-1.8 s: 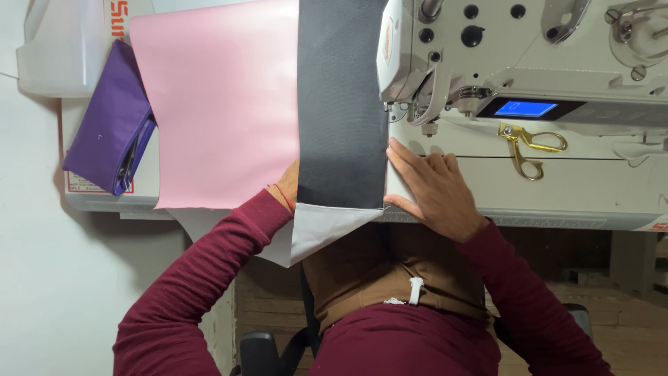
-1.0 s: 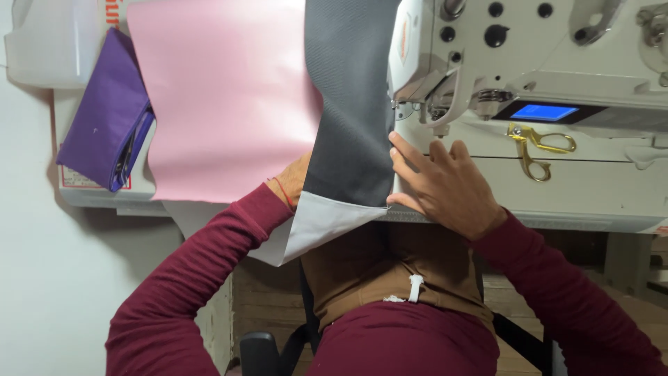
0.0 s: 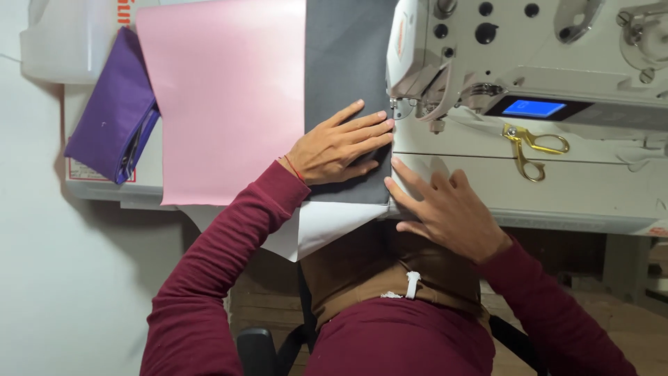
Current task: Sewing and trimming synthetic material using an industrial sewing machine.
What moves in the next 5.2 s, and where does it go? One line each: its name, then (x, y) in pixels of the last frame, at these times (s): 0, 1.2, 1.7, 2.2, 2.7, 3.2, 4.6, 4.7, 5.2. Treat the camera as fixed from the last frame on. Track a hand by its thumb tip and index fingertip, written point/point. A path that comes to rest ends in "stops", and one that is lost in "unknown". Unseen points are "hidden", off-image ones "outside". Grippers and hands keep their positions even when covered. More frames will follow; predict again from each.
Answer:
pink, black and white synthetic fabric piece: (271, 115) (278, 108) (278, 106) (278, 96) (278, 87) (274, 66) (275, 71) stops
left hand: (374, 159)/(395, 133) (379, 165)/(400, 134) (378, 159)/(401, 125) (381, 146)/(399, 115) (379, 133)/(397, 117) (380, 130)/(390, 123) (386, 160)/(392, 132) (385, 155)/(394, 132) (383, 151)/(395, 137)
right hand: (397, 220)/(389, 178) (391, 227)/(388, 187) (388, 218)/(392, 178) (383, 214)/(396, 165) (380, 205)/(396, 153) (378, 189)/(397, 139) (395, 162)/(397, 135) (396, 161)/(395, 137) (400, 158)/(397, 134)

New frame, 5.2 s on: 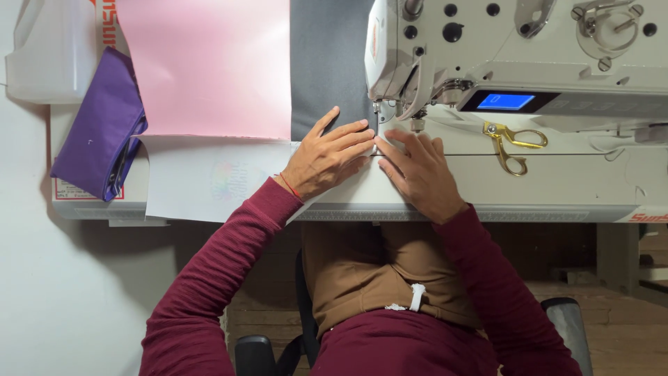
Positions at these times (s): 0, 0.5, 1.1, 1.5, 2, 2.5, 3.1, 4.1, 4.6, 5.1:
left hand: (363, 156)/(373, 141) (363, 152)/(372, 138) (365, 144)/(373, 130) (365, 137)/(373, 123) (367, 135)/(372, 120) (368, 131)/(371, 117) (369, 128)/(373, 115) (368, 131)/(373, 117) (368, 136)/(374, 119) (358, 144)/(359, 126)
right hand: (379, 161)/(374, 138) (378, 158)/(376, 135) (377, 155)/(379, 130) (422, 168)/(430, 144) (590, 158)/(627, 139) (559, 165)/(596, 143) (549, 170)/(573, 148) unknown

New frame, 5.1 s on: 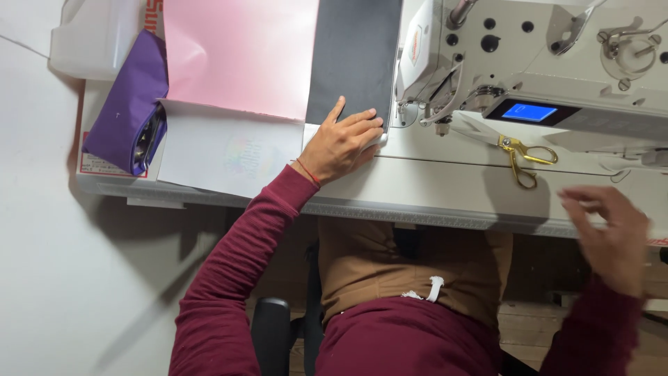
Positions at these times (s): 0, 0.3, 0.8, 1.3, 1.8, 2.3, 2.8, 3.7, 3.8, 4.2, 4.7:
pink, black and white synthetic fabric piece: (277, 89) (270, 87) (262, 90) (257, 93) (256, 94) (261, 120) (274, 130) (258, 96) (252, 94) (261, 101) (260, 96)
gold-handled scissors: (512, 147) (512, 147) (508, 145) (488, 169) (376, 195) (387, 191) (392, 202) (354, 116) (352, 104) (345, 89) (348, 85)
left hand: (378, 148)/(380, 131) (368, 150)/(373, 138) (357, 145)/(354, 145) (349, 144)/(345, 142) (347, 148)/(340, 149) (347, 200)/(349, 185) (375, 83)/(382, 28) (396, 6)/(390, 5) outside (389, 50)/(378, 14) (387, 20)/(391, 19)
right hand: (568, 204)/(572, 193) (525, 175)/(525, 156) (519, 181)/(534, 149) (496, 203)/(517, 178) (391, 224)/(372, 213) (400, 223)/(387, 213) (413, 225)/(394, 224) (382, 156)/(354, 162) (379, 143)/(351, 149) (371, 121)/(340, 130) (372, 119)/(342, 127)

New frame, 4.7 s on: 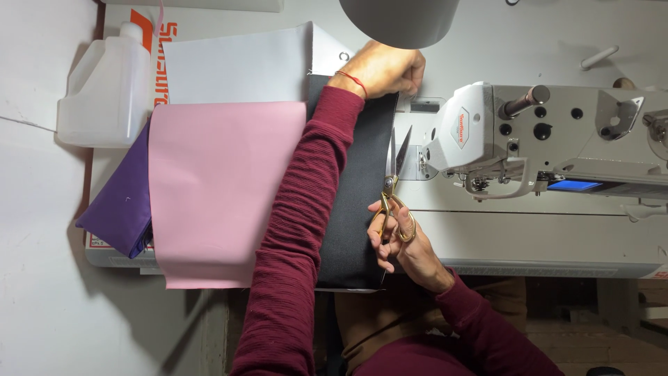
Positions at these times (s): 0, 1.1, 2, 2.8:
gold-handled scissors: (390, 186) (407, 175) (408, 140) (440, 247)
left hand: (403, 90)/(408, 90) (404, 86)/(398, 94) (419, 88)/(418, 90) (385, 33)/(382, 26)
right hand: (407, 206)/(370, 206) (396, 203)/(411, 200) (392, 167)/(412, 169) (441, 288)/(445, 265)

